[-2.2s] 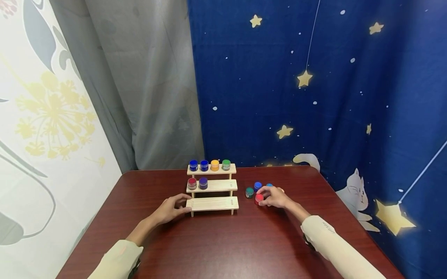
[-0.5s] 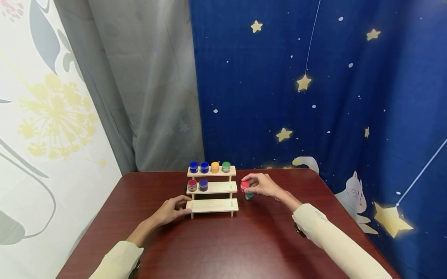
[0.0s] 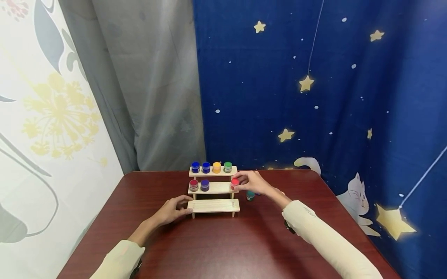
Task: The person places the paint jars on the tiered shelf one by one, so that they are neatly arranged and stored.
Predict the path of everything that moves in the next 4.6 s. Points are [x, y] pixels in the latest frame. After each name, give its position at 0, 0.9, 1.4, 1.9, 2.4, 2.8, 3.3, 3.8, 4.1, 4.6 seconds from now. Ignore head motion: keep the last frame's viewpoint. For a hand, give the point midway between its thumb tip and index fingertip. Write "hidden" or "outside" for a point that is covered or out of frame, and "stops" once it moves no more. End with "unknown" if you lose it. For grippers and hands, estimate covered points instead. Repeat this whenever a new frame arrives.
bright red paint jar: [235, 184] [218, 184] stops
right hand: [230, 184] [213, 185] [211, 185] [212, 184] [225, 185] [238, 186] [247, 188] [249, 191] [247, 193] [246, 198]

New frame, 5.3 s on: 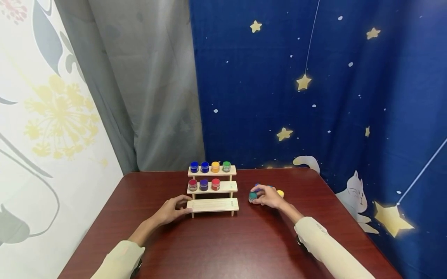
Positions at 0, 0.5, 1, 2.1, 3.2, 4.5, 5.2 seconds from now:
teal paint jar: [253, 197] [248, 188] [241, 182] [227, 183] stops
right hand: [248, 198] [244, 188] [236, 182] [222, 183] [237, 185] [274, 188] [276, 194]

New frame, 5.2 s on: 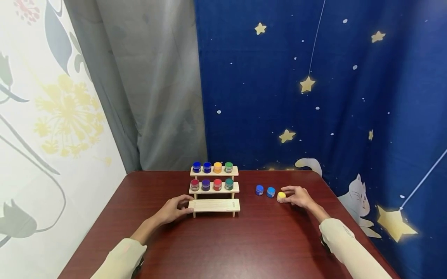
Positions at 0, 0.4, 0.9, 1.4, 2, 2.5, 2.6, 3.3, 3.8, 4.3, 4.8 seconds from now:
yellow paint jar: [281, 197] [281, 198] [281, 199] [276, 197] [263, 194] [247, 194] [243, 196] [220, 201] [209, 202] [202, 202] [203, 203]
right hand: [277, 195] [276, 198] [276, 199] [270, 197] [258, 195] [242, 196] [238, 196] [214, 201] [203, 202] [196, 203] [198, 203]

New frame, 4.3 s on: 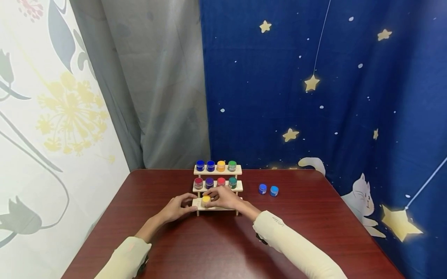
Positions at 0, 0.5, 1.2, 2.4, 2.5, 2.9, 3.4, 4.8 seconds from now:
right hand: [200, 202] [201, 201] [217, 202] [254, 192] [257, 192] [265, 189] [272, 188] [268, 196]

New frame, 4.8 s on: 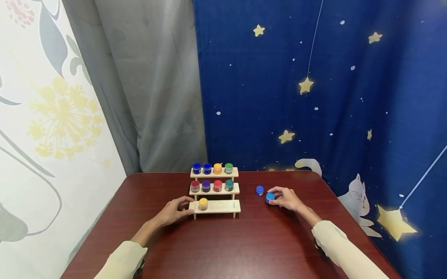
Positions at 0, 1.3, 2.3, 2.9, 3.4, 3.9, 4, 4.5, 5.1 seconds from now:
light blue paint jar: [270, 198] [244, 202] [222, 203] [216, 204] stops
right hand: [265, 198] [239, 202] [216, 204] [210, 205] [219, 204] [231, 203] [233, 202] [246, 199] [260, 193]

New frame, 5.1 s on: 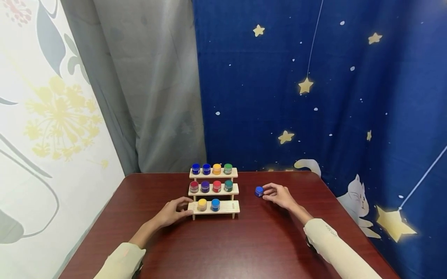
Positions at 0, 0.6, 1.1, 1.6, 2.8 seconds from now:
royal blue paint jar: [259, 191] [259, 191] [259, 192] [257, 197] [239, 200]
right hand: [260, 193] [260, 190] [254, 192] [252, 197] [233, 201]

